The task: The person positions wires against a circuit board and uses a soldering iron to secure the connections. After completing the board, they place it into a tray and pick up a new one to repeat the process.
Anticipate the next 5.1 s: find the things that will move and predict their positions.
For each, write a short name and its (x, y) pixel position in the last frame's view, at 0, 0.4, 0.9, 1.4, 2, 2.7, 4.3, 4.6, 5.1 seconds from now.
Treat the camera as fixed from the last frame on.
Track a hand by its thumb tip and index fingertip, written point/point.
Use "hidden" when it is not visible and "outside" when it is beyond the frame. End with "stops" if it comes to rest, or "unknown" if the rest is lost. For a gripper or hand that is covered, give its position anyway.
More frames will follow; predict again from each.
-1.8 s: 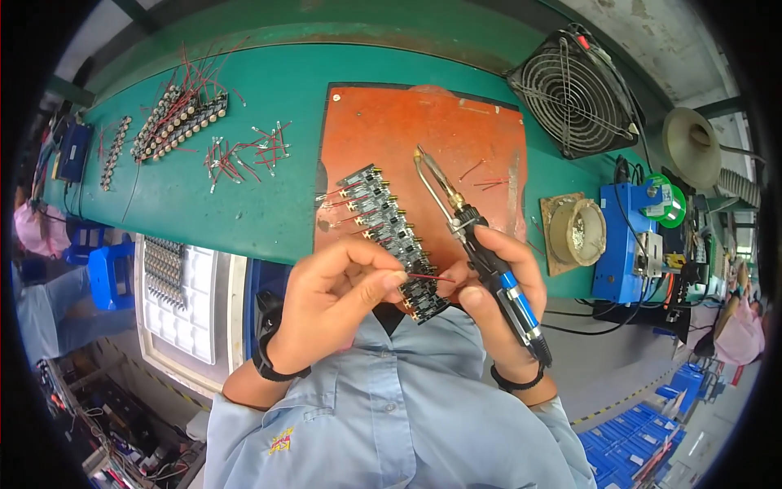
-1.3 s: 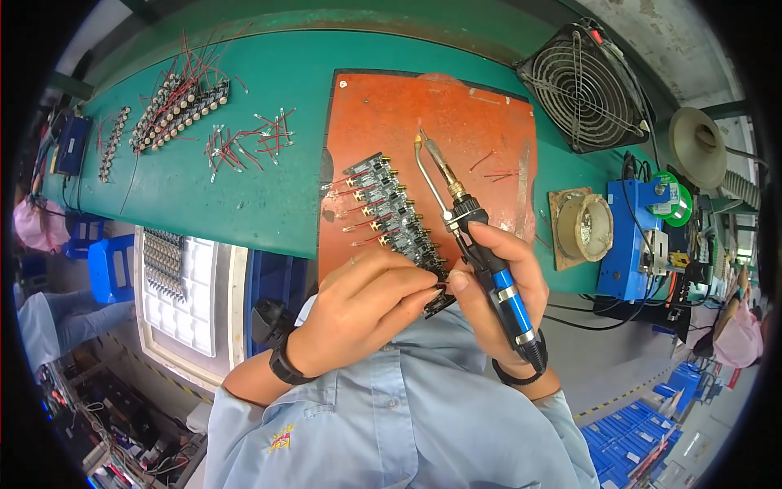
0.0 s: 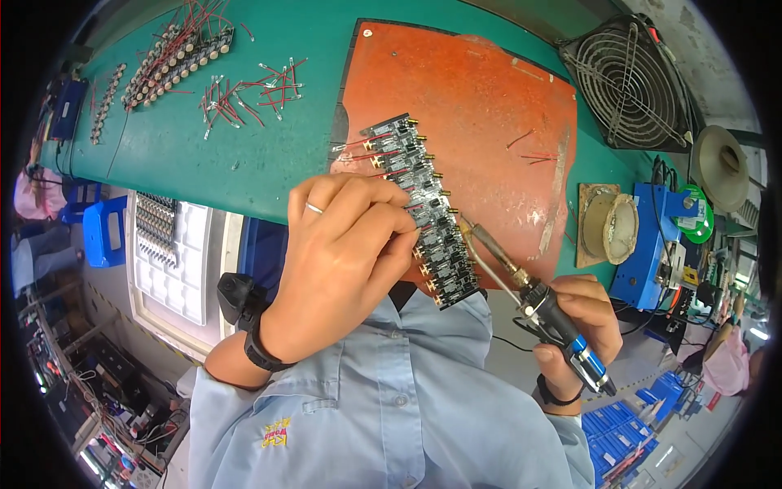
blue and black soldering iron: (540, 308) (524, 309) (520, 310) (549, 297) (541, 300) (549, 295) (537, 302) (535, 305) (525, 307)
red wire with LED: (422, 227) (425, 228) (424, 228) (423, 230) (413, 230) (402, 230) (412, 232) stops
left hand: (400, 236)/(399, 230) (401, 237)/(399, 231) (401, 237)/(399, 232) (400, 240)/(399, 234) (402, 234)/(404, 228) (375, 238)/(373, 232) (391, 240)/(386, 237) (394, 243)/(386, 237) (397, 245)/(389, 246)
right hand: (520, 349)/(563, 298) (506, 344)/(539, 297) (502, 342)/(533, 297) (529, 344)/(567, 284) (526, 342)/(560, 287) (536, 339)/(565, 283) (518, 341)/(548, 288) (522, 344)/(552, 290) (511, 343)/(540, 293)

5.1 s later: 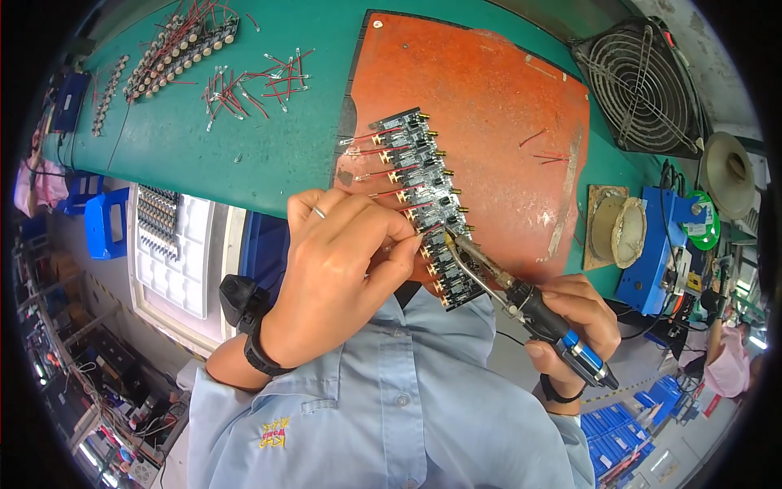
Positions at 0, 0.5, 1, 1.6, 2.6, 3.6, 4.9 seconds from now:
blue and black soldering iron: (533, 309) (534, 309) (542, 309) (546, 305) (566, 301) (557, 308) (552, 228)
red wire with LED: (423, 232) (423, 232) (423, 232) (422, 232) (424, 231) (423, 232) (408, 221)
right hand: (517, 345)/(548, 295) (518, 344)/(548, 293) (525, 351)/(561, 294) (530, 351)/(561, 289) (548, 347)/(578, 288) (541, 351)/(571, 292) (538, 255)/(560, 198)

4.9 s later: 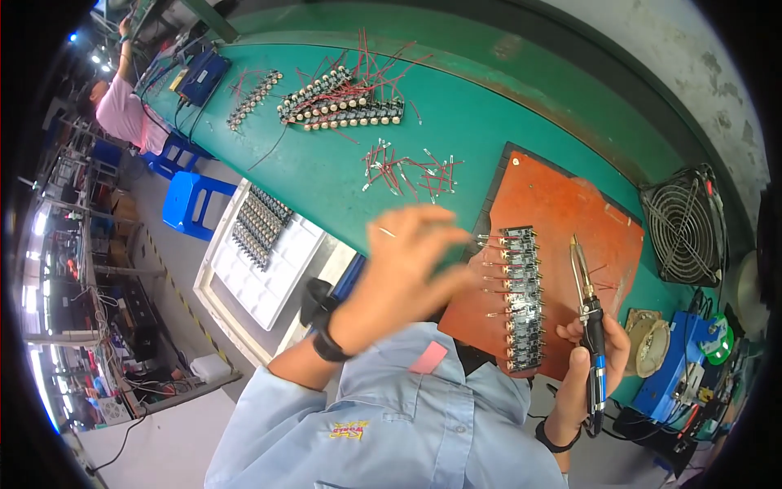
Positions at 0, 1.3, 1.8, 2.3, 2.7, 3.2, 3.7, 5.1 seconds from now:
blue and black soldering iron: (593, 333) (570, 341) (576, 345) (563, 343) (564, 342) (575, 343) (598, 351) (565, 395)
red wire with LED: hidden (526, 359) (527, 357) (525, 362) (526, 362) (526, 360) (515, 332) (522, 318)
left hand: (460, 272)/(455, 231) (505, 344)/(505, 333) (500, 359)/(509, 351) (504, 362)/(511, 353) (505, 362)/(513, 356) (504, 360)/(513, 354) (496, 334)/(502, 330) (499, 320)/(505, 319)
right hand: (579, 349)/(603, 313) (534, 358)/(566, 326) (540, 359)/(570, 325) (528, 364)/(559, 329) (527, 364)/(559, 330) (541, 368)/(571, 332) (575, 384)/(612, 343) (539, 425)/(578, 389)

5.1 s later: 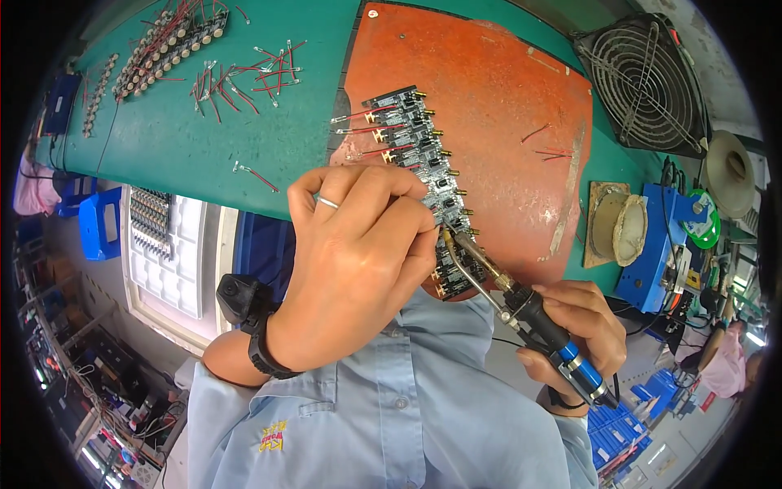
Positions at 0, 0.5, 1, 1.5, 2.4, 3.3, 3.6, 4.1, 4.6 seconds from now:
blue and black soldering iron: (534, 318) (562, 306) (591, 283) (551, 260) (543, 260) (562, 317) (540, 327) (535, 328) (542, 328)
red wire with LED: (439, 226) (422, 228) (404, 229) stops
red wire with LED: (255, 176) (255, 176) (255, 176) (322, 213) (463, 289) (449, 258) (445, 249) (444, 248) hidden
left hand: (410, 233)/(416, 231) (414, 232)/(417, 227) (264, 182)/(258, 169) (404, 256)/(415, 247) (434, 288)/(440, 284) (414, 251)/(420, 248) stops
right hand: (509, 363)/(550, 307) (534, 359)/(579, 300) (583, 331)/(608, 270) (519, 308)/(555, 236) (510, 301)/(545, 232) (537, 358)/(579, 309) (519, 363)/(551, 316) (514, 360)/(545, 317) (521, 362)/(554, 314)

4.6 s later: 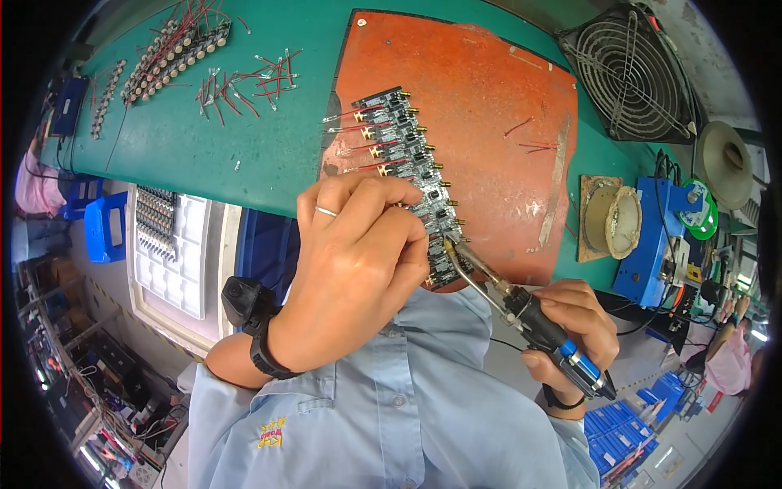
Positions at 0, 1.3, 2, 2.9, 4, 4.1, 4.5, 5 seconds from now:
blue and black soldering iron: (533, 319) (564, 275) (571, 250) (565, 254) (554, 256) (553, 250) (532, 245) (517, 248)
black circuit board strip: (415, 185) (413, 182) (416, 168) stops
left hand: (404, 244)/(408, 239) (422, 291)/(431, 209) (191, 108)/(186, 106) (258, 78)/(253, 75) (212, 123)/(215, 116) (253, 162)/(251, 153) (437, 290)/(431, 276) (452, 290)/(456, 281)
right hand: (513, 354)/(545, 305) (556, 323)/(581, 266) (571, 285)/(581, 234) (563, 290)/(576, 241) (540, 300)/(564, 237) (534, 299)/(559, 231) (496, 284)/(525, 211) (480, 287)/(512, 232)

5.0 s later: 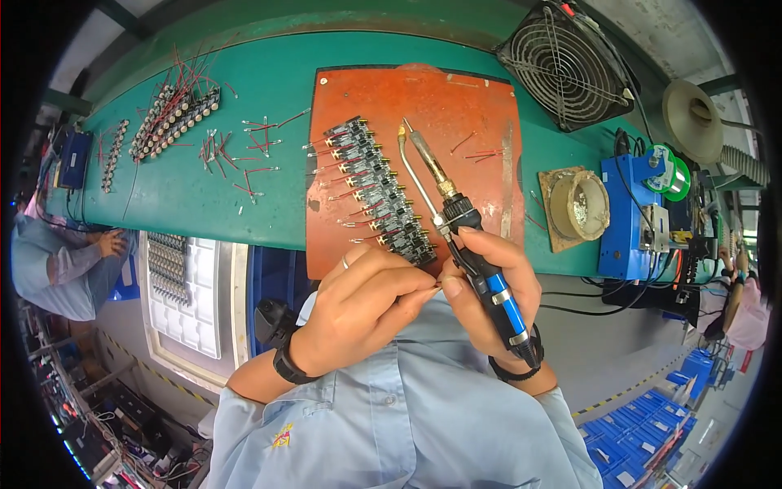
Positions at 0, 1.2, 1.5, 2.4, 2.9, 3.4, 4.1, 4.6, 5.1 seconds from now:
blue and black soldering iron: (473, 243) (514, 311) (498, 310) (504, 309) (522, 283) (536, 254) (526, 257) (508, 256) (511, 244)
red wire with LED: (437, 287) (406, 252) (400, 246) hidden hidden (374, 247) (374, 247) (374, 247) hidden
red wire with LED: hidden hidden hidden hidden hidden hidden (258, 176) (258, 173) (399, 260)
left hand: (425, 290)/(423, 279) (385, 254)/(383, 253) (385, 254)/(382, 253) (385, 257)/(384, 251) (391, 267)/(388, 240) (304, 204)/(288, 195) (247, 191)/(247, 197) (247, 185)/(246, 177) (374, 268)/(367, 237)
right hand: (448, 283)/(464, 229) (504, 354)/(531, 293) (486, 346)/(506, 296) (488, 349)/(508, 295) (505, 332)/(533, 270) (532, 298)/(552, 240) (522, 298)/(539, 240) (502, 295)/(521, 237) (491, 278)/(508, 220)

